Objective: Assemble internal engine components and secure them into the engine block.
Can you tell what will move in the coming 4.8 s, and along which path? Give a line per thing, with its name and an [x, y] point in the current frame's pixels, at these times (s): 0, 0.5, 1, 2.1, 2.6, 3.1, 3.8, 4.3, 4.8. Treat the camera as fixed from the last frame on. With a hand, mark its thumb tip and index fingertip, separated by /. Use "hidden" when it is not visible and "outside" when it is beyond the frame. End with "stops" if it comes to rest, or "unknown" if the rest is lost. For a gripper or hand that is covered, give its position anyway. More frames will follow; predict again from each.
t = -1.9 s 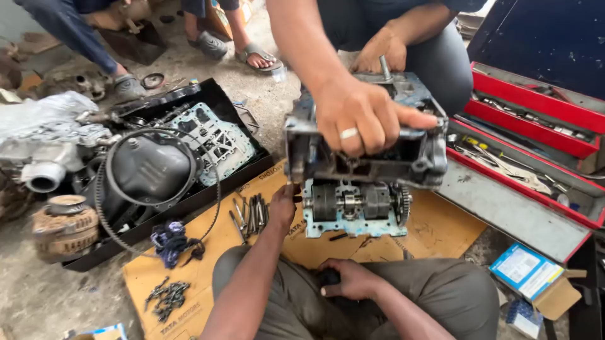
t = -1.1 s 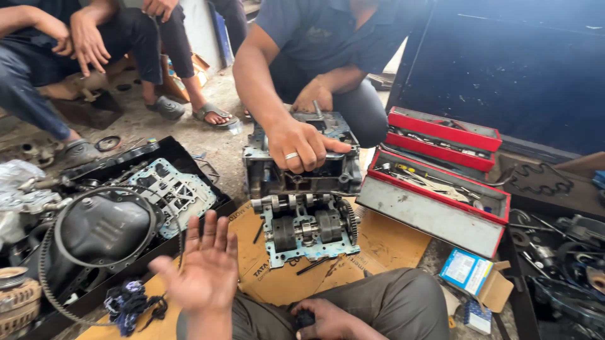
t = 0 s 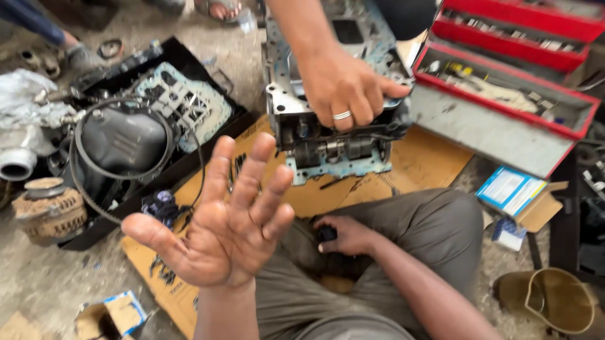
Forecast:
aluminium lower crankcase: [337, 66] [337, 66] [337, 66] [276, 34] [282, 52] [288, 64] [290, 96] [292, 110] [279, 116]
left hand: [125, 218]/[231, 138] [200, 145]/[230, 135] [236, 122]/[247, 100] [244, 120]/[257, 85] [252, 133]/[261, 99] [256, 135]/[262, 103] [279, 146]/[270, 132] [285, 149]/[265, 148] [273, 154]/[258, 146]
right hand: [320, 250]/[316, 226] [321, 264]/[312, 223] [410, 118]/[408, 110] [385, 99]/[370, 76] [378, 105]/[371, 81] [375, 109]/[370, 87] [353, 121]/[378, 82] [301, 127]/[296, 98] [340, 31]/[342, 0]

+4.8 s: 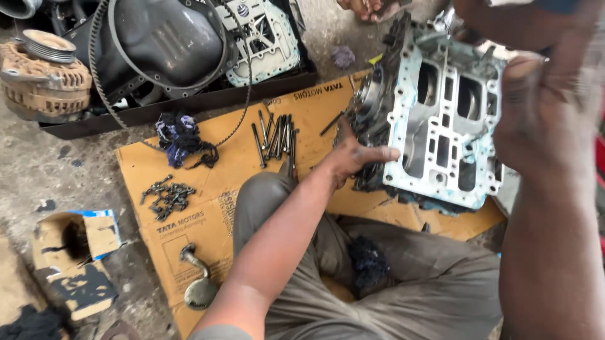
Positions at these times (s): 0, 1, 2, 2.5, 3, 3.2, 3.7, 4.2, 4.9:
aluminium lower crankcase: [446, 121] [460, 112] [455, 113] [463, 115] [450, 135] stops
thick flange-head bolt: hidden hidden hidden hidden hidden hidden hidden [327, 112] [332, 124]
left hand: [393, 153]/[344, 112] [407, 154]/[348, 113] [398, 155]/[345, 111] [406, 159]/[348, 107] [275, 128]/[260, 122] [275, 142]/[256, 140] [258, 145]/[249, 143] [245, 137]/[248, 138] [255, 142]/[259, 138]

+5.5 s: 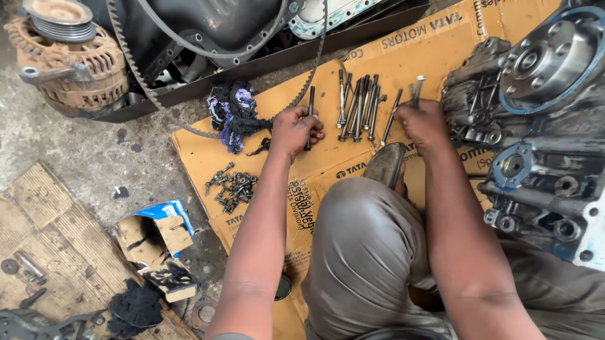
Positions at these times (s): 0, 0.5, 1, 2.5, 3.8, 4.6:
bunch of long steel bolts: [359, 107] [359, 107] [359, 107] [337, 92] [496, 61] [509, 55]
thick flange-head bolt: [418, 90] [421, 89] [405, 99] [472, 310] outside outside
thick flange-head bolt: [391, 117] [406, 113] [397, 99] [421, 284] hidden outside
left hand: [314, 117]/[317, 116] [314, 117]/[316, 116] [328, 111]/[318, 116] [334, 113]/[319, 112] [487, 86]/[491, 71] [483, 87]/[487, 80]
right hand: [397, 111]/[398, 114] [424, 89]/[403, 97] [383, 106]/[384, 112] [442, 298]/[422, 287] outside outside

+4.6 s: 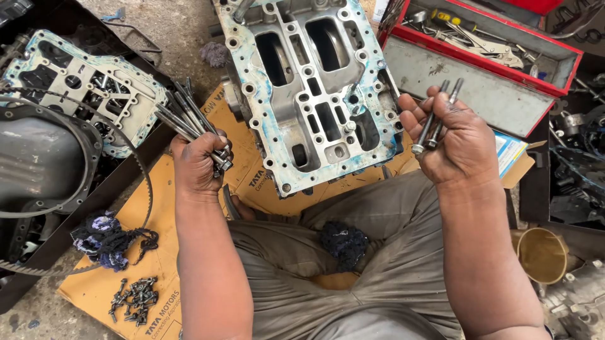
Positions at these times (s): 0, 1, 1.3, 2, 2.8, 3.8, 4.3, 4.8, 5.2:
bunch of long steel bolts: [194, 125] [194, 132] [201, 137] [206, 138] [199, 132] [195, 142] [191, 146] [190, 138] [190, 139]
thick flange-head bolt: [430, 118] [330, 79] [292, 64] [238, 155] [303, 110] stops
thick flange-head bolt: [445, 113] hidden hidden [343, 94] stops
thick flange-head bolt: hidden hidden hidden hidden [362, 97] [233, 143] [241, 106] [210, 125] [204, 121]
left hand: [215, 139]/[215, 134] [214, 139]/[214, 132] [215, 146]/[213, 135] [225, 142]/[229, 128] [212, 134]/[215, 126] [190, 137]/[201, 133] [180, 140]/[200, 139] [185, 139]/[203, 120] [188, 145]/[199, 91]
right hand: [442, 93]/[429, 93] [345, 79]/[343, 73] [287, 66]/[286, 67] [251, 143]/[231, 130] [340, 95]/[347, 91] [231, 157]/[226, 132] [247, 119]/[244, 122] [214, 144]/[222, 132] [216, 138]/[218, 127]

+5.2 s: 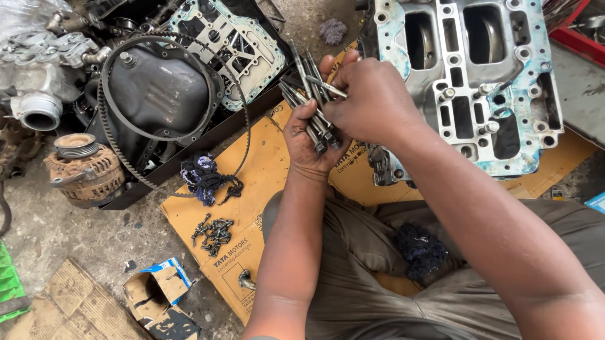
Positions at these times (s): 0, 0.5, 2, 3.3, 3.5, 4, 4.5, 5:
bunch of long steel bolts: [310, 102] [306, 109] [310, 102] [309, 111] [308, 110] [307, 116] [310, 109] [318, 116]
thick flange-head bolt: [327, 88] [516, 91] hidden hidden hidden hidden hidden [444, 135]
long steel bolt: hidden hidden [337, 129] [377, 103] stops
long steel bolt: hidden hidden hidden [419, 144] [394, 146] [391, 146] [387, 146] [382, 146]
left hand: [313, 106]/[334, 57] [310, 103]/[311, 95] [316, 112]/[333, 84] [315, 108]/[319, 102] [316, 108]/[320, 102] [312, 115]/[321, 96] [322, 117]/[330, 108] [321, 118]/[322, 102]
right hand: [334, 107]/[338, 97] [506, 110]/[508, 108] [346, 146]/[336, 124] [424, 143]/[429, 136] [408, 145]/[415, 144] [344, 145]/[317, 104] [334, 116]/[320, 101] [602, 20]/[566, 11]

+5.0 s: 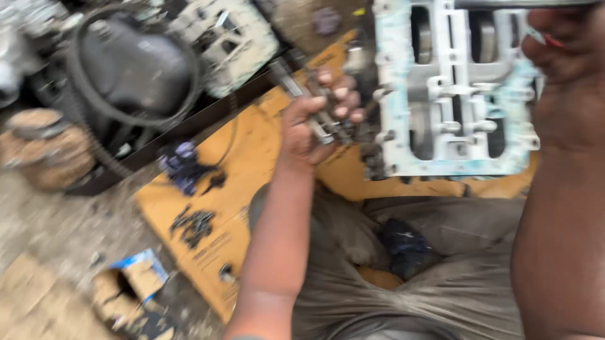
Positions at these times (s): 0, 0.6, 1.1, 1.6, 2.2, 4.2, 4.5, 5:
bunch of long steel bolts: [310, 102] [295, 94] [299, 105] [294, 93] [293, 85] [307, 102] [305, 101] [316, 104]
long steel bolt: [510, 4] [562, 115] [518, 133] [530, 134] [530, 134] [530, 134] [530, 134] hidden
long steel bolt: hidden hidden hidden hidden [303, 80] [515, 99] [518, 103] hidden
left hand: [314, 104]/[316, 87] [298, 95]/[304, 70] [299, 105]/[314, 52] [300, 99]/[322, 53] [281, 77]/[318, 52] [294, 100]/[315, 48] [295, 108]/[317, 49] [322, 91]/[328, 70]
right hand: [594, 29]/[562, 17] [599, 105]/outside [514, 136]/[523, 122] [325, 138]/[310, 118] [321, 140]/[318, 132] [512, 102]/[531, 91] [344, 164]/[341, 129] [345, 144]/[342, 119]

